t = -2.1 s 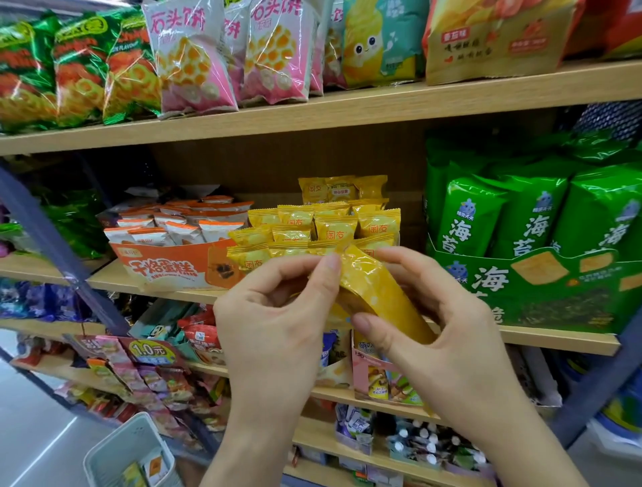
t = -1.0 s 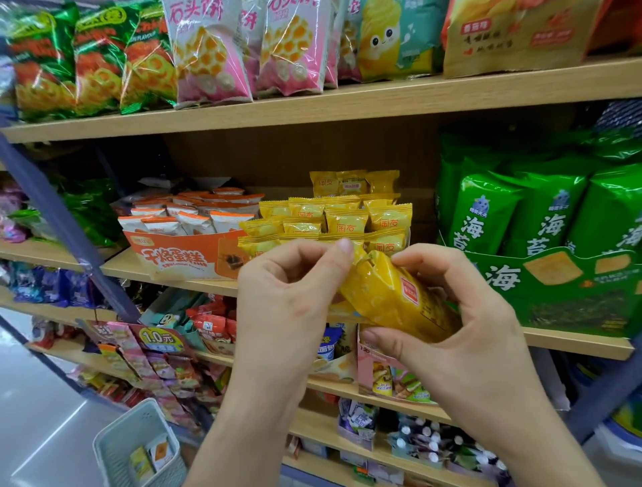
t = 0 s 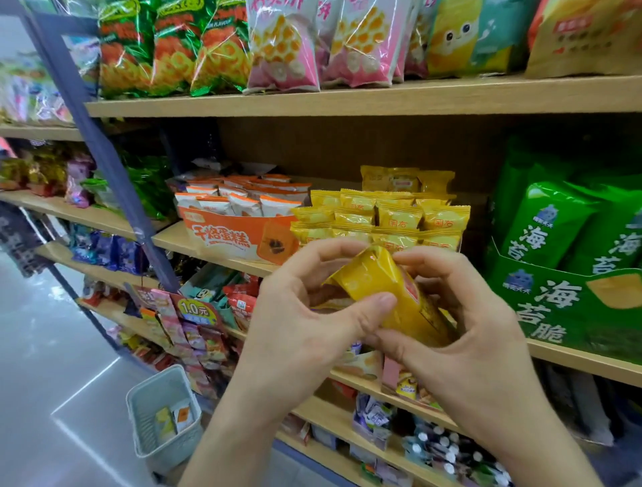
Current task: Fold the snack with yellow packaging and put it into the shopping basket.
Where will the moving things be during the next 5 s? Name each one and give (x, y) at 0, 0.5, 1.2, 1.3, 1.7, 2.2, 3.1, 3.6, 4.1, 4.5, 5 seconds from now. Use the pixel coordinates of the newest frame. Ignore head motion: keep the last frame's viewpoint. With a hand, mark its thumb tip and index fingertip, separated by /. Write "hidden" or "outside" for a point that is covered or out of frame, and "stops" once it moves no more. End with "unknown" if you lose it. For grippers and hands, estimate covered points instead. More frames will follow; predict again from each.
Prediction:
long yellow snack packet: (395, 297) (238, 279) (99, 317) (87, 323) (89, 341) (111, 332) (147, 409) (177, 423) (177, 415) stops
left hand: (404, 309)/(382, 245) (126, 270)/(74, 237) (8, 338)/(2, 293) (2, 342)/outside (14, 340)/outside (68, 347)/(52, 326) (118, 406)/(108, 406) (158, 418)/(146, 422) (131, 416)/(140, 412) (82, 384)/(89, 377) (86, 379)/(95, 370)
right hand: (367, 343)/(388, 256) (189, 356)/(201, 272) outside outside outside/(19, 319) (48, 348)/(66, 315) (126, 395)/(125, 392) (158, 413)/(161, 409) (160, 403)/(153, 398) (130, 373)/(122, 375) (171, 360)/(164, 348)

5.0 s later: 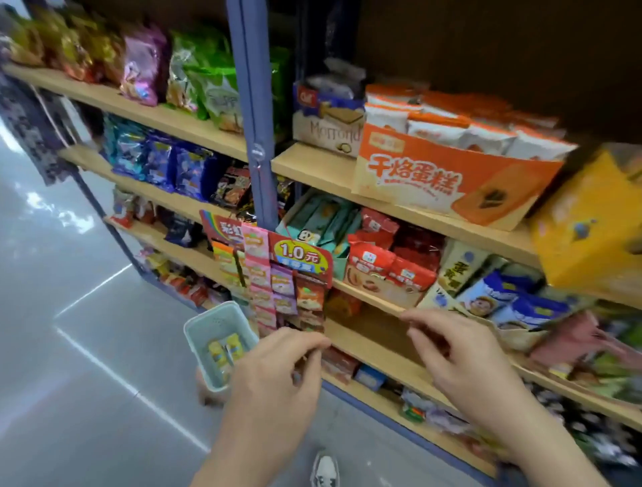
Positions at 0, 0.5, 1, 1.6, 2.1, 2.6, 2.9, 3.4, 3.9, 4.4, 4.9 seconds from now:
left hand: (317, 351)/(331, 342) outside outside outside outside outside outside (625, 324)/outside outside outside outside
right hand: (407, 334)/(390, 317) outside outside outside outside unknown

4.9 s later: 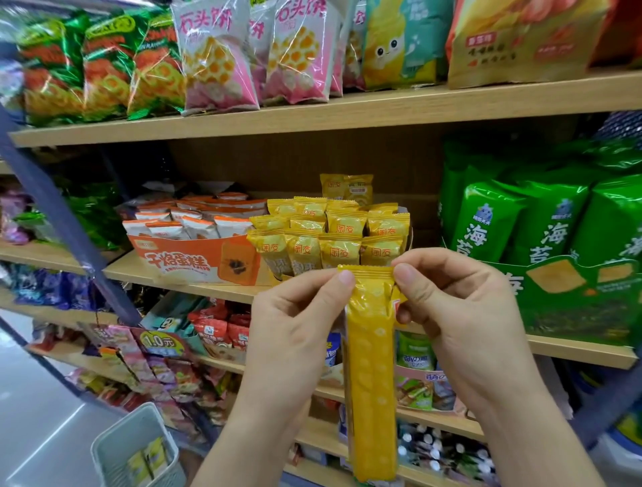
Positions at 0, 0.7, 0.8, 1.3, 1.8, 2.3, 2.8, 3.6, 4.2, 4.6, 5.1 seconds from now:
long yellow snack packet: (370, 370) (375, 349) (361, 357) (371, 308) (364, 286) (341, 289) (353, 291) (352, 296) (341, 301) (344, 304) (330, 300)
left hand: (356, 280)/(378, 287) (348, 261)/(357, 265) (340, 257)/(352, 262) (338, 267)/(336, 257) (313, 265)/(318, 269) (240, 268)/(222, 223) (289, 308)/(310, 259) (338, 327)/(350, 254) (319, 278)/(330, 275) (316, 283)/(326, 278) (277, 284)/(283, 270)
right hand: (400, 276)/(387, 267) (363, 310)/(357, 287) (365, 323)/(348, 303) (350, 313)/(368, 282) (345, 320)/(367, 268) (375, 345)/(365, 275) (371, 325)/(370, 266) (338, 316)/(356, 274) (343, 304)/(326, 266) (345, 309)/(332, 257) (336, 333)/(330, 261)

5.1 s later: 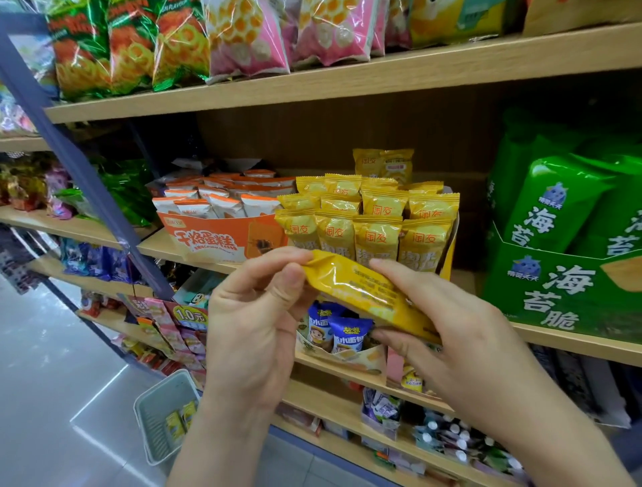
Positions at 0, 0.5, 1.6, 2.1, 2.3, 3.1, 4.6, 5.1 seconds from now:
long yellow snack packet: (369, 294) (371, 290) (410, 309) (404, 313) (401, 311) (619, 84) (429, 173) (427, 181)
left hand: (310, 274)/(315, 257) (344, 303)/(334, 251) (380, 339)/(397, 274) (403, 346)/(395, 260) (407, 336)/(403, 255) (429, 174)/(430, 152) (416, 225)/(430, 197) (425, 219)/(438, 194)
right hand: (373, 329)/(368, 248) (386, 322)/(383, 260) (423, 328)/(425, 281) (421, 317)/(413, 270) (416, 320)/(411, 273) (623, 129)/outside (443, 151)/(433, 152) (445, 180)/(438, 170)

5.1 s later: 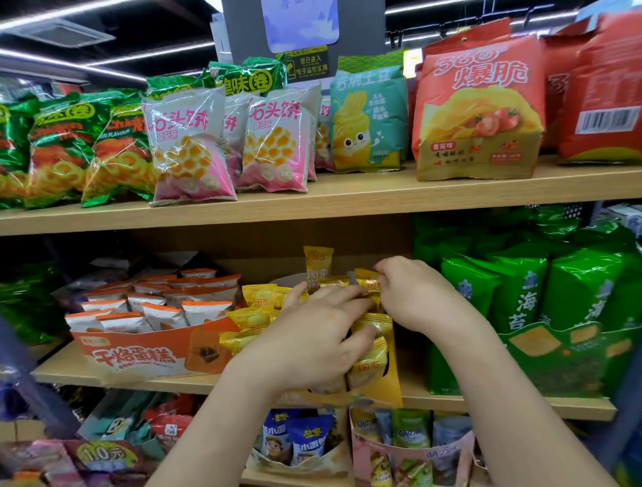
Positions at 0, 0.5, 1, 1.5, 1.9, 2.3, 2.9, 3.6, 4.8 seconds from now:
long yellow snack packet: (367, 282) (380, 274) stops
long yellow snack packet: (334, 282) (331, 282) (331, 271) (374, 293) (433, 296) (425, 305) (411, 364) (393, 394) (411, 476)
left hand: (373, 320)/(378, 292) (330, 274)/(340, 275) (322, 278)/(327, 250) (380, 369)/(402, 337) (339, 326)/(326, 248) (344, 364)/(340, 288) (426, 406)/(428, 296) (429, 397)/(415, 345) (374, 348)/(343, 323)
right hand: (381, 278)/(373, 267) (330, 324)/(334, 274) (325, 335)/(339, 275) (370, 326)/(358, 306) (421, 341)/(407, 283) (496, 289)/(483, 235) (418, 353)/(403, 301) (425, 388)/(389, 320) (393, 401)/(376, 374)

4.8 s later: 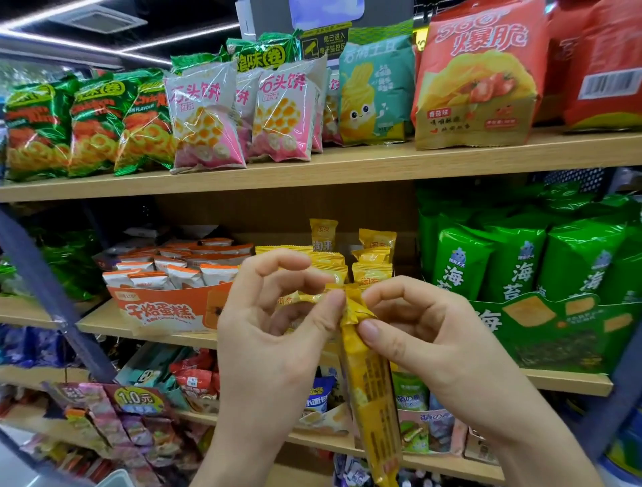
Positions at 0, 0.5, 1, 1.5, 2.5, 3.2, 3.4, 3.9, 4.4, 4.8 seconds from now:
long yellow snack packet: (369, 387) (350, 390) (373, 397) (364, 400) (334, 399) (378, 326) (390, 322) (354, 342) (350, 350) (355, 353)
left hand: (348, 286)/(323, 264) (351, 311)/(361, 312) (371, 309)/(364, 298) (354, 316)/(356, 285) (388, 334)/(376, 306) (379, 378)/(372, 310) (378, 379)/(361, 312) (350, 368)/(327, 308) (341, 346)/(303, 287) (323, 319)/(313, 284)
right hand: (361, 330)/(352, 313) (356, 341)/(350, 289) (362, 321)/(369, 313) (377, 314)/(379, 309) (383, 304)/(380, 286) (368, 335)/(392, 235) (398, 309)/(421, 256) (351, 367)/(385, 336) (350, 390)/(377, 352) (355, 382)/(389, 364)

